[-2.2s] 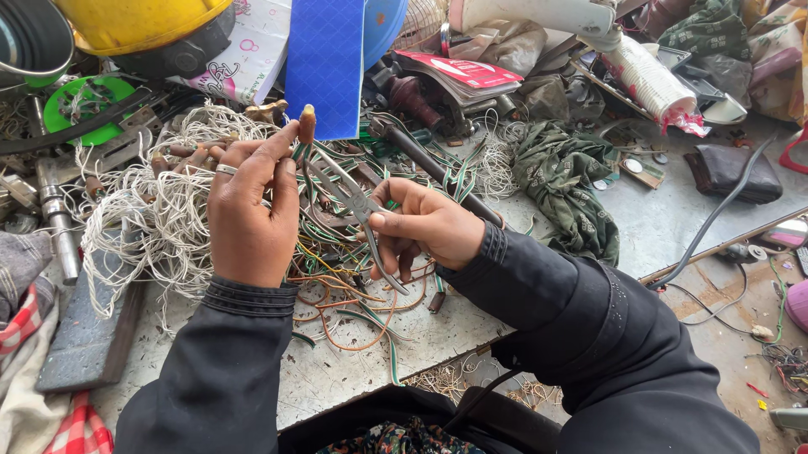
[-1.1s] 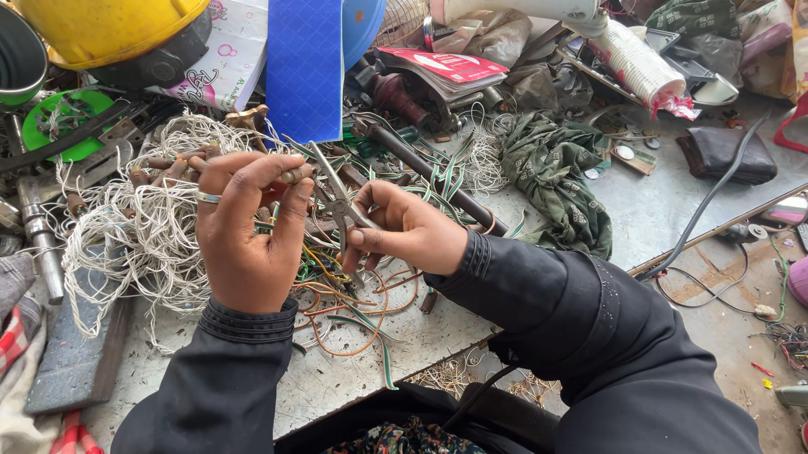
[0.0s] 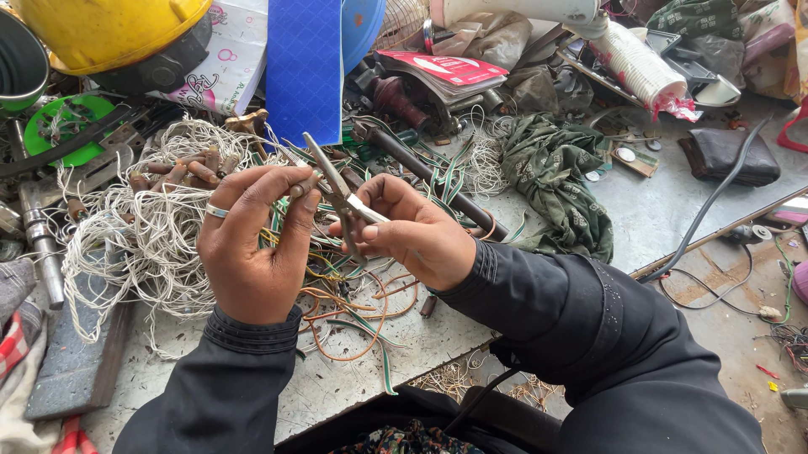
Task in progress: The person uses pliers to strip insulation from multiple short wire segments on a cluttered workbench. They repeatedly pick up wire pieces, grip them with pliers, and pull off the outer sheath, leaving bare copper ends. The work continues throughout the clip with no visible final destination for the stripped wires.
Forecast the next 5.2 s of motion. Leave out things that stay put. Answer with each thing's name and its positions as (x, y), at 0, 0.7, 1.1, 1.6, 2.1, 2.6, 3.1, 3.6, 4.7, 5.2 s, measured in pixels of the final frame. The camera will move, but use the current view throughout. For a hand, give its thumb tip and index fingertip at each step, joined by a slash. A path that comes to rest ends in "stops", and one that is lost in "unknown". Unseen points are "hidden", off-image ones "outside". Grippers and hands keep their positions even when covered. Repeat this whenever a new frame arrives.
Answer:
metal long-nose pliers: (340, 198) (346, 198) (347, 193) (353, 194) (357, 187) (334, 214) (340, 208) (342, 204) (358, 192) (363, 191)
brown connector with short green wire: (302, 188) (318, 198) (323, 199) (340, 215) (314, 191) (255, 156) (289, 178) (322, 200) hidden hidden
left hand: (314, 189)/(303, 170) (326, 201)/(328, 177) (330, 202)/(330, 177) (343, 217)/(343, 191) (327, 195)/(320, 173) (256, 161)/(246, 132) (319, 196)/(337, 180) (331, 206)/(327, 185) (347, 213)/(352, 195) (346, 207)/(343, 188)
right hand: (372, 229)/(356, 202) (375, 231)/(358, 199) (369, 211)/(356, 199) (355, 244)/(351, 234) (358, 216)/(355, 209) (355, 240)/(334, 224) (357, 232)/(334, 214) (356, 232)/(337, 213) (354, 239)/(354, 224) (359, 228)/(357, 226)

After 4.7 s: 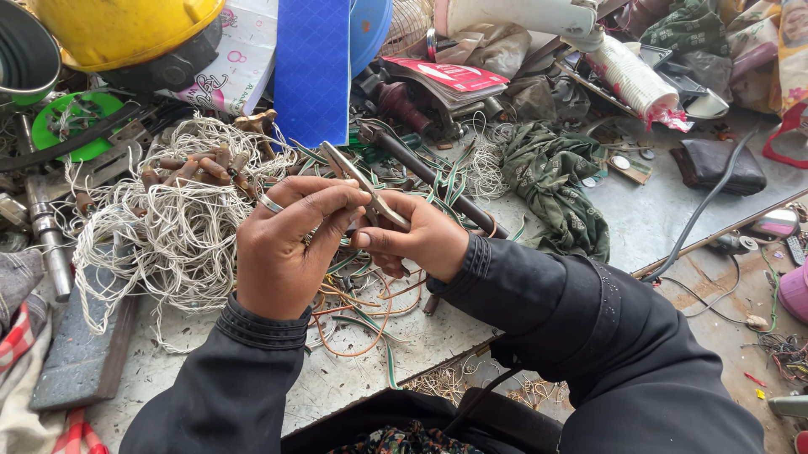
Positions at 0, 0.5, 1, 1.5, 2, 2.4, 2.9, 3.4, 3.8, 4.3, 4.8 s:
metal long-nose pliers: (364, 190) (368, 190) (365, 190) (361, 196) (360, 192) (364, 192) (371, 197) (375, 164) (387, 149) (439, 104) (416, 135)
brown connector with long green-and-white wire: hidden hidden hidden hidden hidden hidden hidden hidden hidden (272, 174) (248, 179)
left hand: (355, 210)/(360, 193) (353, 205)/(351, 186) (348, 204)/(342, 190) (347, 206)/(337, 192) (351, 214)/(347, 198) (352, 214)/(350, 198) (366, 225)/(361, 208) (289, 169)/(271, 162) (304, 177)/(271, 134) (297, 175)/(289, 168) (279, 168)/(242, 153)
right hand: (360, 236)/(359, 222) (365, 226)/(361, 224) (367, 218)/(349, 199) (368, 227)/(368, 205) (367, 230)/(367, 210) (363, 233)/(372, 206) (360, 241)/(351, 213) (376, 191)/(371, 202) (392, 170)/(369, 175) (440, 117)/(408, 114) (418, 143)/(391, 142)

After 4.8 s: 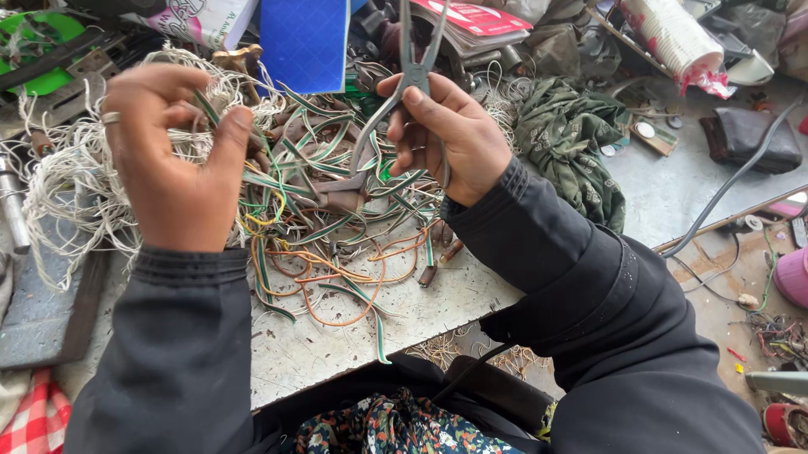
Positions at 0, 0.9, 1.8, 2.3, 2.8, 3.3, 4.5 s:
metal long-nose pliers: (415, 78) (428, 139) outside outside outside outside outside
brown connector with long green-and-white wire: (217, 120) (187, 285) outside outside outside outside outside
left hand: (254, 109)/(207, 87) (189, 306)/(179, 291) outside outside outside outside outside
right hand: (418, 88)/(386, 87) (425, 155)/(400, 144) outside outside outside outside outside

